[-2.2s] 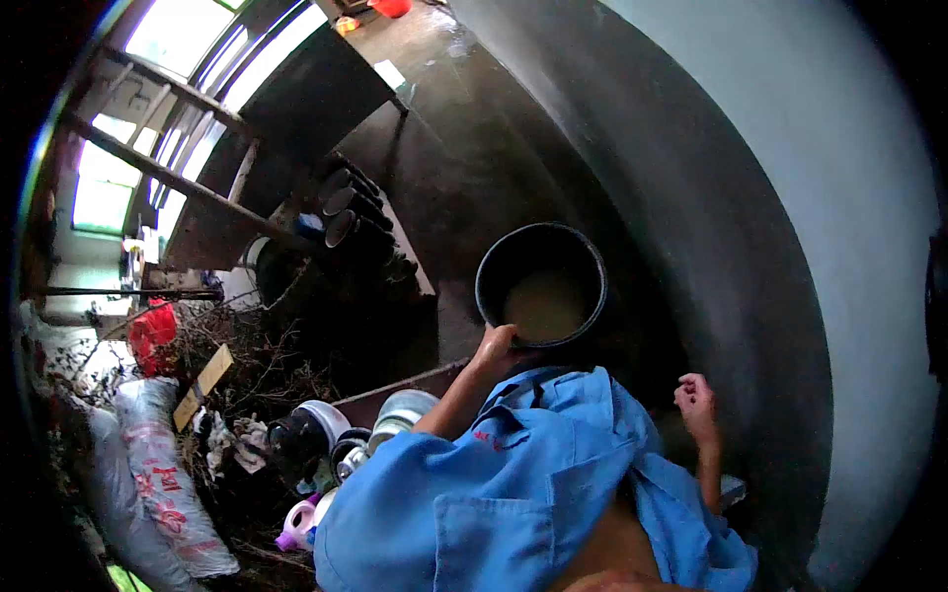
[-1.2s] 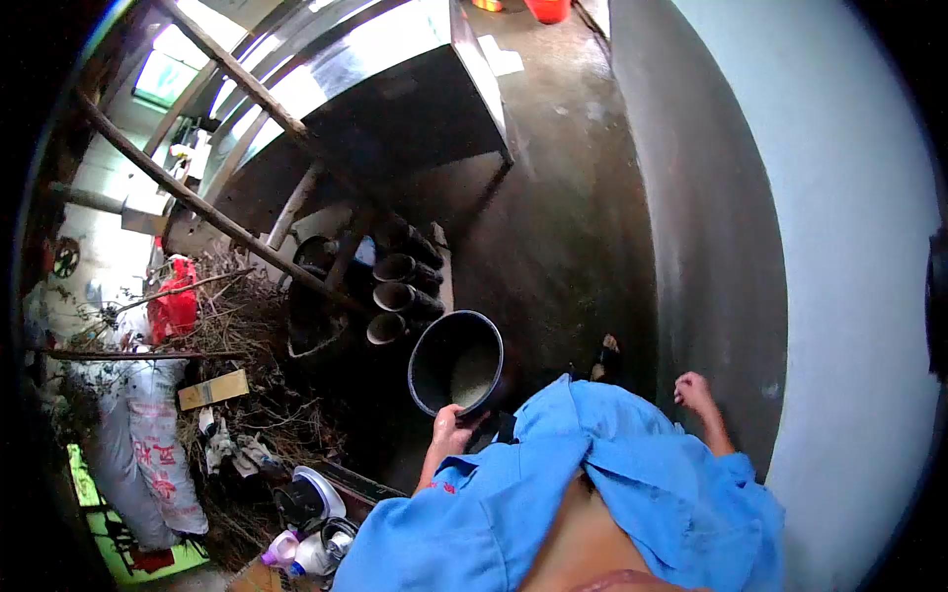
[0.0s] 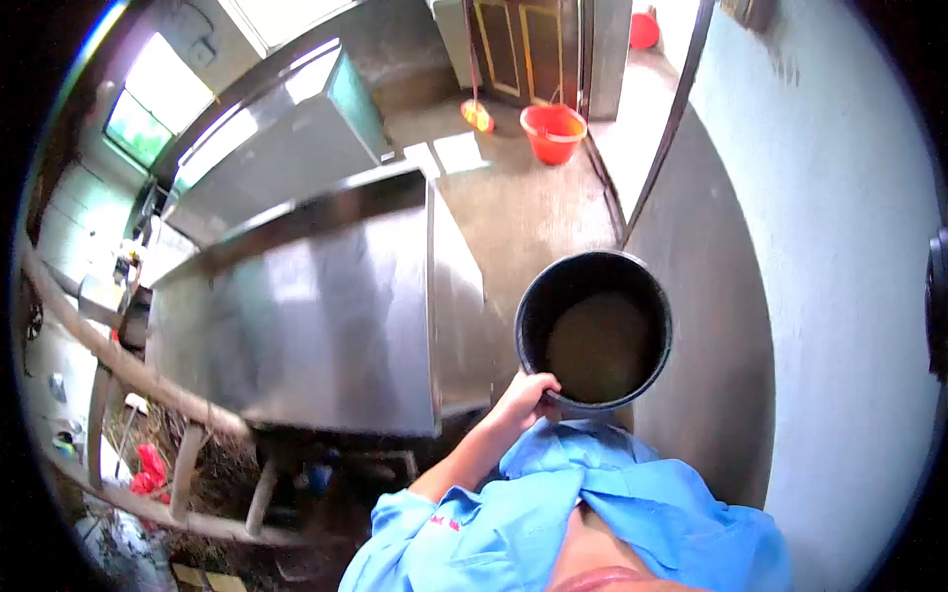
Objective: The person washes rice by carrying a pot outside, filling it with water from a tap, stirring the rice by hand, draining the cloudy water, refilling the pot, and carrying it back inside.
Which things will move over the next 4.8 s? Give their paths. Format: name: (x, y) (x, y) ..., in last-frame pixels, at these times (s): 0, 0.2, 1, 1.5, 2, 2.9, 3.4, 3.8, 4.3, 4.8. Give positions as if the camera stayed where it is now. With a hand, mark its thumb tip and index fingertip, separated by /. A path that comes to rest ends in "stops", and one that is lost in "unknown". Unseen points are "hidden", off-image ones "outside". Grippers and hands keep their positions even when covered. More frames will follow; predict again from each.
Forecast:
black and copper rice cooker pot: (594, 330) (554, 236) (525, 92) (620, 57) (652, 37) (640, 26) (613, 2) outside outside outside
left hand: (555, 386)/(555, 372) (528, 288)/(525, 280) (501, 103)/(504, 104) (598, 59)/(602, 62) (639, 36)/(641, 43) (641, 30)/(643, 33) (621, 4)/(622, 7) outside outside outside
right hand: (655, 464)/(655, 467) (661, 351)/(661, 355) (626, 160)/(624, 162) (677, 149)/(679, 150) (721, 149)/(720, 150) (738, 125)/(738, 123) outside outside outside outside

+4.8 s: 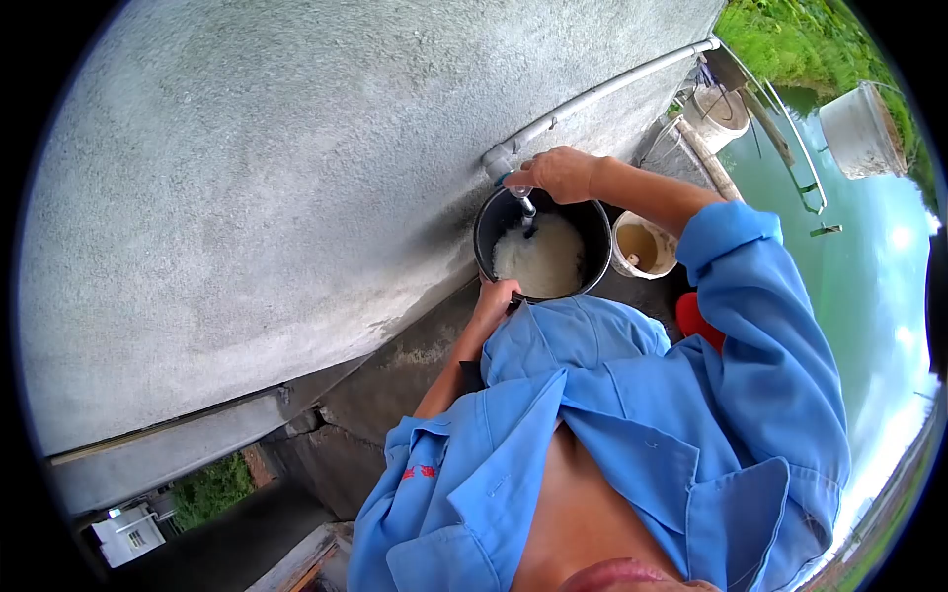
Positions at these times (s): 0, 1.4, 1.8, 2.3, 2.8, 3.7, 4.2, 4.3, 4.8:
black and copper rice cooker pot: (542, 243) (536, 250) (525, 253) (520, 252) (524, 249) (518, 252) (515, 252) (517, 252) (551, 263)
left hand: (516, 285)/(513, 274) (505, 293)/(505, 286) (498, 288)/(499, 296) (494, 291)/(501, 293) (493, 290)/(501, 292) (491, 288)/(495, 294) (489, 286)/(494, 293) (489, 284)/(493, 291) (518, 280)/(517, 281)
right hand: (548, 185)/(508, 183) (530, 203)/(519, 179) (529, 204)/(528, 186) (526, 201)/(526, 181) (526, 201)/(531, 186) (526, 206)/(532, 188) (524, 203)/(531, 184) (521, 202)/(528, 181) (515, 197)/(525, 179)

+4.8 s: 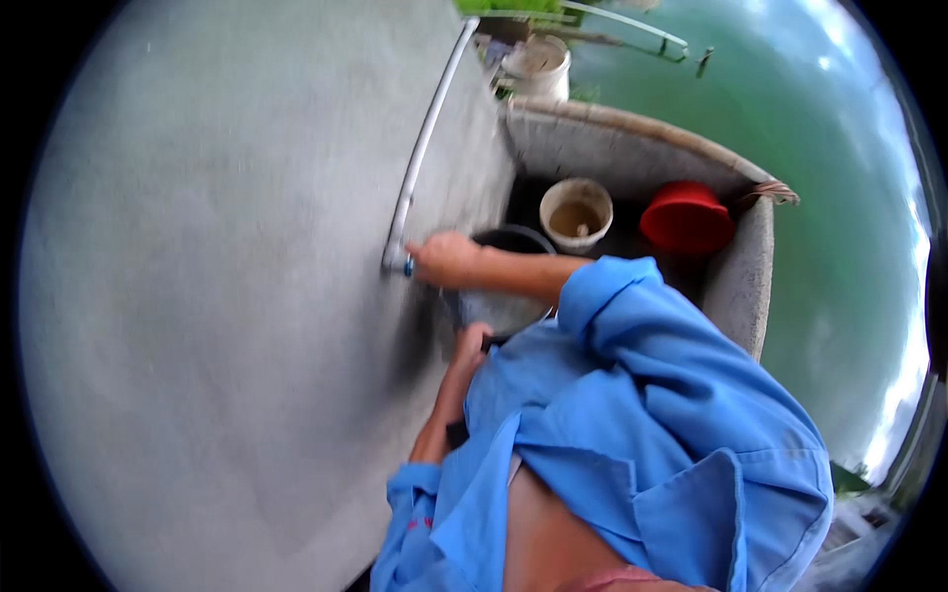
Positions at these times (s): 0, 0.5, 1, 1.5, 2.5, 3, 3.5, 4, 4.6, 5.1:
black and copper rice cooker pot: (498, 296) (562, 268) (606, 282) (643, 346) (718, 420) (723, 426) (725, 425) (725, 429) (718, 411) (713, 411)
left hand: (485, 329)/(485, 330) (530, 314)/(531, 303) (550, 316)/(554, 277) (583, 365)/(589, 348) (681, 421)/(697, 381) (685, 425)/(704, 386) (688, 424)/(703, 378) (685, 432)/(689, 378) (679, 421)/(685, 376) (672, 415)/(685, 376)
right hand: (421, 275)/(419, 257) (534, 293)/(518, 293) (610, 292)/(611, 283) (607, 317)/(606, 310) (669, 419)/(668, 412) (708, 404)/(710, 391) (706, 386)/(707, 381) (690, 400)/(687, 386) (697, 381)/(696, 366) (673, 431)/(665, 419)

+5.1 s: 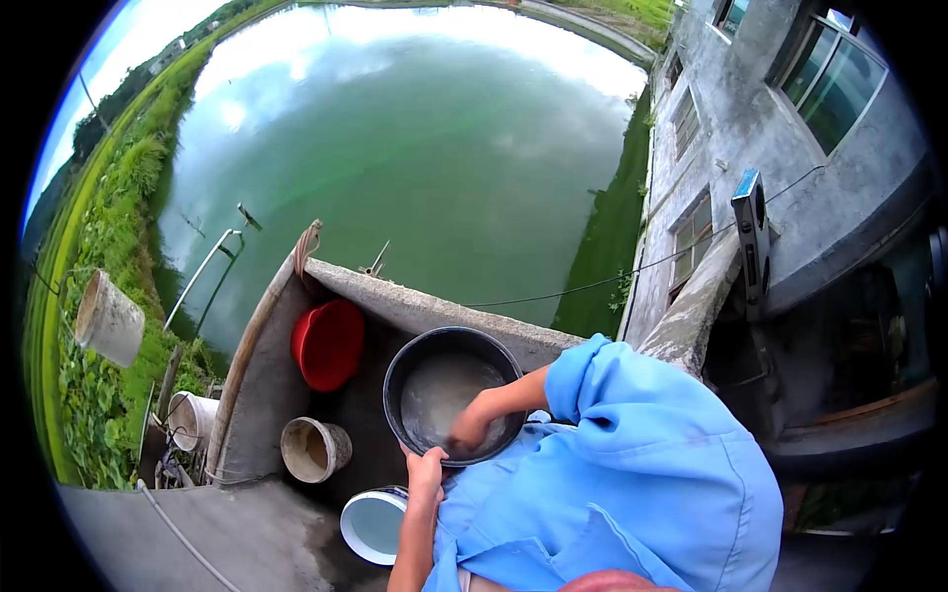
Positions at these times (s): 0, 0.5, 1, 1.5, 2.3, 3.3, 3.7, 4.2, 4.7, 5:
black and copper rice cooker pot: (455, 397) (457, 395) (454, 400) (462, 396) (450, 386) (321, 405) (271, 427) (271, 446) (267, 441) (275, 433)
left hand: (441, 455)/(413, 427) (441, 451)/(419, 428) (442, 458)/(418, 434) (445, 458)/(418, 431) (437, 440)/(415, 418) (332, 462)/(324, 442) (262, 463)/(258, 460) (258, 486)/(249, 485) (272, 481)/(270, 483) (269, 469)/(265, 472)
right hand: (470, 443)/(461, 446) (493, 415)/(490, 413) (470, 407)/(471, 400) (426, 399)/(418, 392) (445, 401)/(440, 407) (343, 357)/(341, 350) (290, 390)/(288, 384) (304, 419)/(298, 411) (269, 404)/(267, 398) (295, 395)/(293, 391)

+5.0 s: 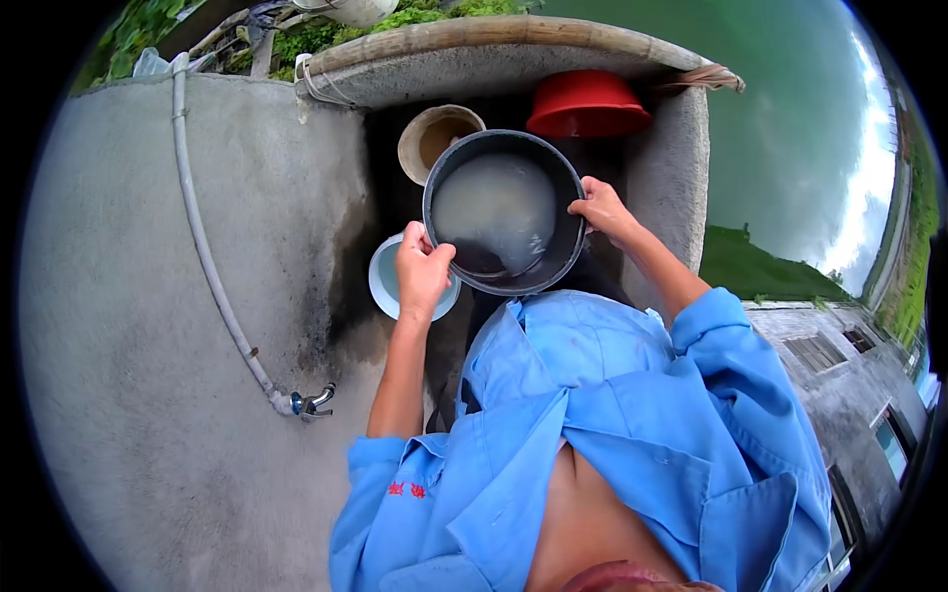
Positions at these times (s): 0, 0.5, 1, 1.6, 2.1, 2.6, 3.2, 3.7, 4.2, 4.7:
black and copper rice cooker pot: (504, 212) (498, 214) (497, 215) (465, 214) (439, 208) stops
left hand: (450, 246)/(439, 244) (451, 263)/(439, 268) (451, 257)/(438, 256) (424, 254)/(409, 253) (397, 244)/(383, 246) (391, 238)/(378, 239) (390, 230)/(378, 234) (390, 225)/(378, 231) (386, 220)/(375, 227) (382, 217)/(373, 226)
right hand: (571, 208)/(573, 199) (564, 202)/(571, 195) (564, 178)/(552, 144) (527, 167)/(512, 142) (496, 158)/(484, 138) (495, 160)/(484, 142) (494, 157)/(482, 145) (492, 157)/(482, 144) (492, 159)/(483, 149) (488, 162)/(479, 151)

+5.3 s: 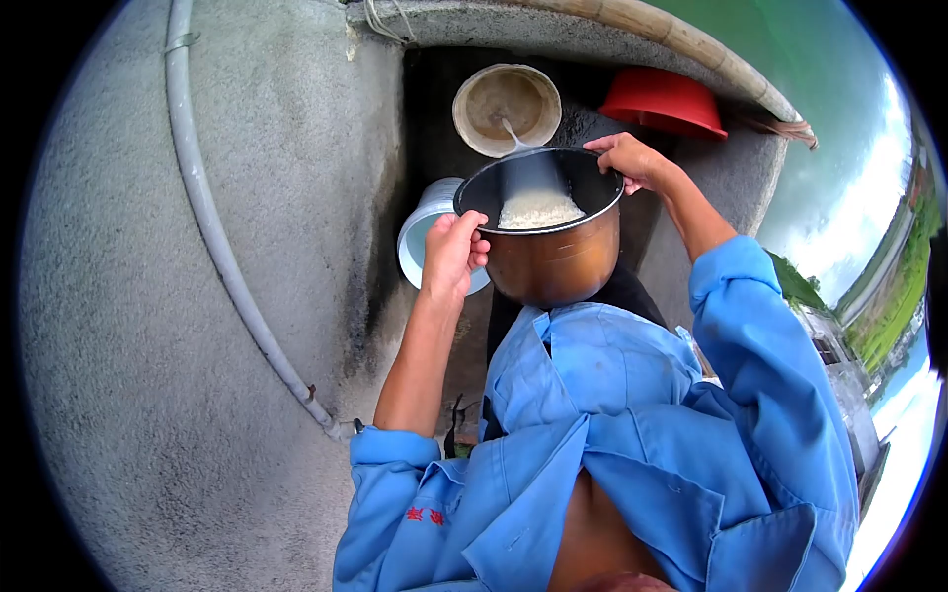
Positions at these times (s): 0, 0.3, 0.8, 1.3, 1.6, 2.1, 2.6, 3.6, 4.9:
black and copper rice cooker pot: (541, 221) (539, 217) (546, 210) (585, 290) (573, 341) (480, 369) (452, 381) (427, 370) (422, 383)
metal tap handle: (388, 444) (388, 444) (388, 444) (388, 444) (388, 444) (388, 444) (382, 438) (379, 439) (376, 426)
left hand: (483, 215)/(468, 223) (481, 205)/(466, 215) (492, 249)/(481, 248) (532, 341)/(513, 331) (562, 376)/(560, 363) (516, 395)/(516, 373) (483, 402)/(489, 380) (461, 393)/(458, 372) (456, 404)/(449, 382)
right hand: (605, 169)/(585, 147) (604, 167)/(584, 146) (617, 214)/(619, 200) (668, 277)/(673, 276) (648, 322)/(659, 320) (443, 429)/(424, 398) (392, 433)/(361, 438) (393, 445)/(368, 444) (416, 416)/(377, 425)

